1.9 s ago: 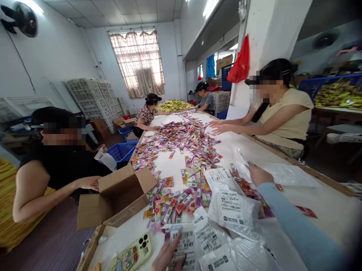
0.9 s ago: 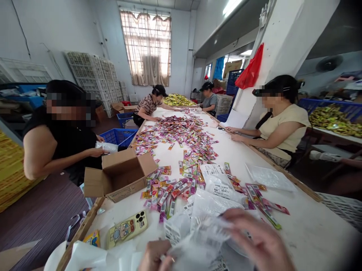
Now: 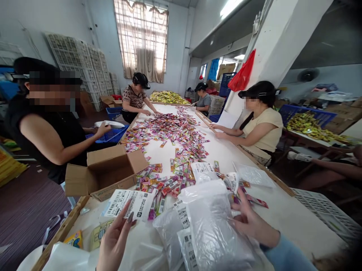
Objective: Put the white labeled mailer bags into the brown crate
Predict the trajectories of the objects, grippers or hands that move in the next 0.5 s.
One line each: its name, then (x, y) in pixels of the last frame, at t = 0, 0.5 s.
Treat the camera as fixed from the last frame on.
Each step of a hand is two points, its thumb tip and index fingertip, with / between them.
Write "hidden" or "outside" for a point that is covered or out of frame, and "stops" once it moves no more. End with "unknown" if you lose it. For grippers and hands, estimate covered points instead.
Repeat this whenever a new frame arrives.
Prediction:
white printed shipping label: (130, 205) (134, 211)
white printed shipping label: (232, 183) (226, 200)
bunch of white labeled mailer bags: (206, 224) (201, 232)
right hand: (229, 215)/(240, 189) (234, 203)/(237, 201)

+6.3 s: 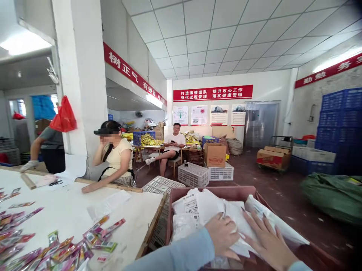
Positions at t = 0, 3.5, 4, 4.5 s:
bunch of white labeled mailer bags: (218, 218) (196, 233) (196, 233) (206, 223)
white plastic mailer bag: hidden (229, 170) (239, 220) (237, 222)
right hand: (245, 232)/(247, 213) (221, 210)/(218, 210) (221, 222)/(230, 205) (268, 217)/(266, 206)

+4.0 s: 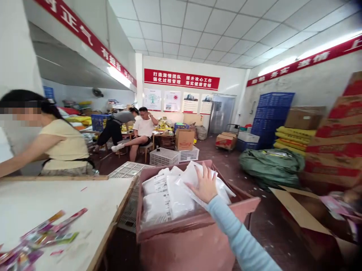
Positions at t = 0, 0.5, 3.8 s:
bunch of white labeled mailer bags: (164, 197) (174, 190) (175, 187)
right hand: (185, 186)/(193, 173) (217, 178)/(217, 172) (208, 189)/(214, 177)

